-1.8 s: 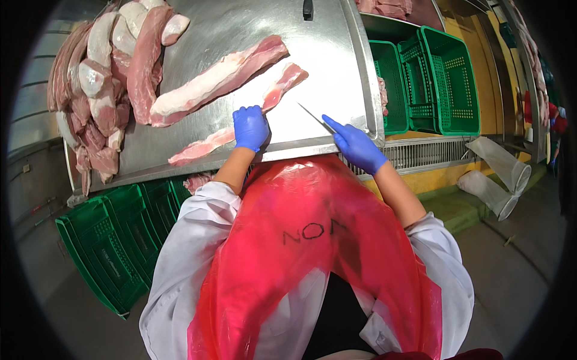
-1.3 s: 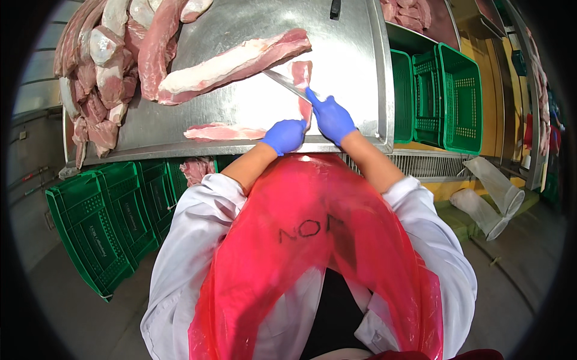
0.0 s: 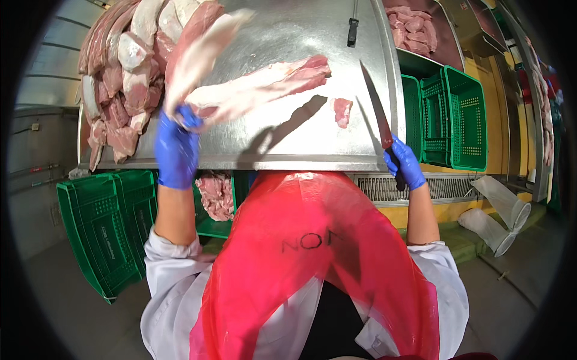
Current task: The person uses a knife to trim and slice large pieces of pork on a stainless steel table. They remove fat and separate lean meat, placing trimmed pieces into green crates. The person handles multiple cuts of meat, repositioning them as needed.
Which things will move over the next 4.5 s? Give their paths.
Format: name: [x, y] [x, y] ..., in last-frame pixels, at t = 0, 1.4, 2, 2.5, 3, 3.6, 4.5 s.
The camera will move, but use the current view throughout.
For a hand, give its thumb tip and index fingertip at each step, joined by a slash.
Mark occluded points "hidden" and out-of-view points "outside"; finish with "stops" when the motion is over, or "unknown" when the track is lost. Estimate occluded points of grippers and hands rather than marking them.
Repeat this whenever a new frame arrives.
large black-handled knife: [383, 128] [292, 131] [340, 136] [372, 169] [429, 181] [376, 112] [369, 135]
strip of pork fat and lean meat: [197, 94] [261, 130] [214, 129] [421, 37] hidden hidden hidden
small lean pork chunk: [343, 112] [343, 112] [343, 112] [343, 112] [339, 112] [184, 168] hidden
small oblong pork trimming: hidden [305, 108] [330, 100] [389, 107] [305, 116] hidden hidden
left hand: [184, 116]/[191, 110] [263, 135]/[261, 132] [209, 123]/[210, 116] [409, 42]/[417, 18] [341, 121]/[336, 103] [191, 170]/[182, 162] [311, 78]/[307, 64]
right hand: [393, 141]/[384, 133] [315, 144]/[307, 127] [358, 153]/[351, 136] [395, 198]/[383, 174] [430, 200]/[424, 191] [381, 132]/[378, 132] [364, 152]/[362, 149]

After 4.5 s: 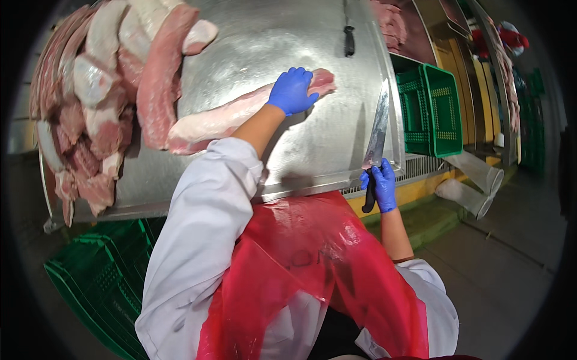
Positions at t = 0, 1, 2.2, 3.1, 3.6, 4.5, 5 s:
large black-handled knife: [375, 148] [329, 108] [299, 128] [272, 123] [263, 135] [221, 114] [220, 159]
long pork loin: [250, 110] [230, 115] [254, 107] [244, 101] stops
long white pork fat strip: hidden hidden [290, 63] [286, 58] [274, 82] [278, 71] [283, 79]
left hand: [314, 94]/[306, 78] [307, 80]/[299, 81] [306, 55]/[303, 58] [310, 44]/[307, 46] [329, 27]/[327, 37] [353, 33]/[344, 44] [343, 0]/[351, 6]
right hand: [372, 165]/[370, 162] [333, 121]/[333, 94] [303, 131]/[299, 101] [263, 118]/[261, 100] [264, 148]/[264, 126] [222, 136]/[224, 111] [205, 145]/[207, 141]

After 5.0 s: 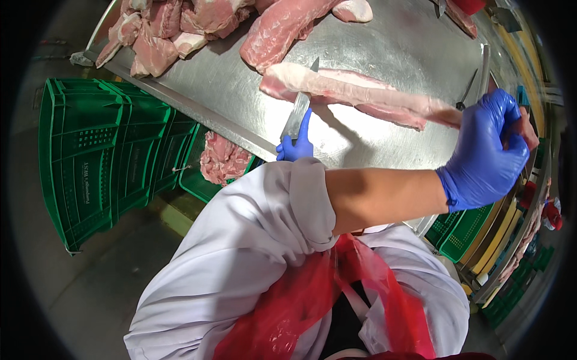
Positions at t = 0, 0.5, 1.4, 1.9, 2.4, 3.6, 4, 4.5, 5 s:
large black-handled knife: [297, 115] [293, 76] [354, 193] [385, 197] [377, 172] [508, 218] [475, 174] [307, 91] [326, 123]
long pork loin: [343, 92] [343, 92] [343, 92] [343, 92] [343, 92] [343, 83] [359, 82] [362, 87] [356, 87]
long white pork fat strip: [401, 101] [406, 79] [443, 140] [409, 162] [441, 171] [473, 210] hidden hidden hidden
left hand: [526, 118]/[524, 122] [551, 129]/[546, 129] [440, 55]/[459, 32] [337, 161]/[337, 154] [320, 102]/[316, 96] [268, 74]/[269, 62] [296, 93]/[294, 88] [292, 104]/[289, 100] [287, 113]/[285, 111]
right hand: [296, 94]/[298, 91] [287, 86]/[300, 73] [367, 215]/[361, 181] [392, 217]/[395, 191] [385, 188]/[382, 165] [502, 223]/[511, 214] [458, 187]/[474, 177] [321, 109]/[314, 81] [343, 143]/[335, 115]

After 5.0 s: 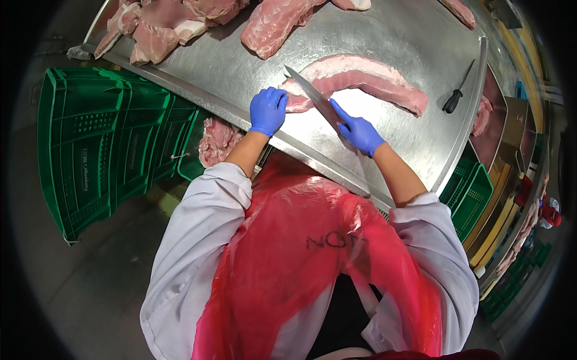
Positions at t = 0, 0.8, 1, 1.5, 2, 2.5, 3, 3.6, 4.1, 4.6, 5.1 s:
large black-handled knife: [325, 107] [309, 86] [323, 113] [350, 153] [311, 94] [339, 147] [338, 105] [318, 133] [289, 103] [410, 110] [403, 126]
long pork loin: [353, 73] [357, 76] [357, 76] [353, 77] [356, 77] [355, 76] [355, 74] [352, 76] [352, 77] [351, 76] [368, 83]
left hand: [286, 97]/[284, 95] [289, 96]/[289, 94] [286, 96]/[287, 94] [274, 91]/[273, 87] [287, 106]/[287, 106] [285, 98]/[283, 97] [286, 87]/[278, 88] [271, 86]/[269, 92] [260, 91]/[260, 90] [202, 123]/[195, 113] [338, 93]/[347, 76]
right hand: [342, 126]/[333, 100] [321, 106]/[318, 79] [337, 131]/[332, 104] [365, 166]/[359, 141] [322, 113]/[319, 87] [357, 167]/[350, 140] [342, 122]/[350, 94] [335, 152]/[329, 125] [301, 122]/[297, 94] [403, 120]/[420, 107] [402, 127]/[414, 113]

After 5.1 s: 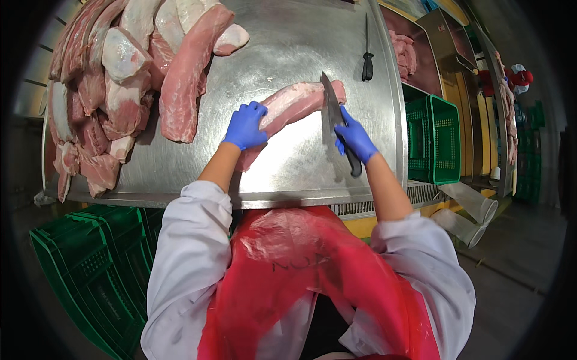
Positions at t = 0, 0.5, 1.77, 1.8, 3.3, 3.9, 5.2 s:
large black-handled knife: [335, 121] [334, 122] [314, 112] [310, 107] [291, 136] [283, 163] [256, 152]
long pork loin: [285, 106] [281, 125] [282, 125] [281, 126] [282, 127] [282, 125] [271, 131]
thin pinkish pork fat strip: hidden hidden hidden hidden [297, 96] [284, 100] [255, 129]
left hand: [265, 132]/[263, 113] [264, 144]/[269, 129] [297, 94]/[293, 98] [296, 93]/[292, 97] [307, 73]/[305, 75] [288, 62]/[286, 65] [252, 52]/[251, 50]
right hand: [335, 123]/[339, 103] [334, 127]/[335, 107] [322, 127]/[316, 104] [319, 124]/[313, 101] [292, 145]/[296, 116] [286, 175]/[289, 144] [257, 164]/[259, 131]

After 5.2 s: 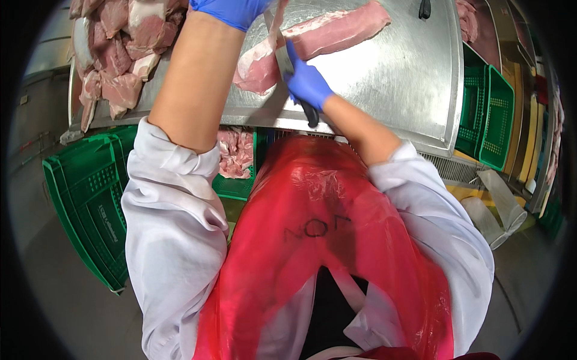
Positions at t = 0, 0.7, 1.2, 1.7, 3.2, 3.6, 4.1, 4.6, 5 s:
large black-handled knife: [286, 67] [266, 79] [244, 74] [283, 118] [367, 24] [361, 22] [350, 29] [342, 30] [334, 34]
long pork loin: [310, 41] [310, 41] [310, 41] [310, 41] [318, 31] stops
thin pinkish pork fat strip: [277, 20] [226, 46] [181, 50] outside hidden hidden hidden hidden hidden
right hand: [286, 79]/[291, 45] [268, 86]/[268, 55] [257, 87]/[247, 58] [302, 130]/[280, 100] [365, 29]/[378, 13] [360, 27]/[373, 12] [356, 39]/[355, 21] [348, 43]/[345, 20] [338, 42]/[338, 18]

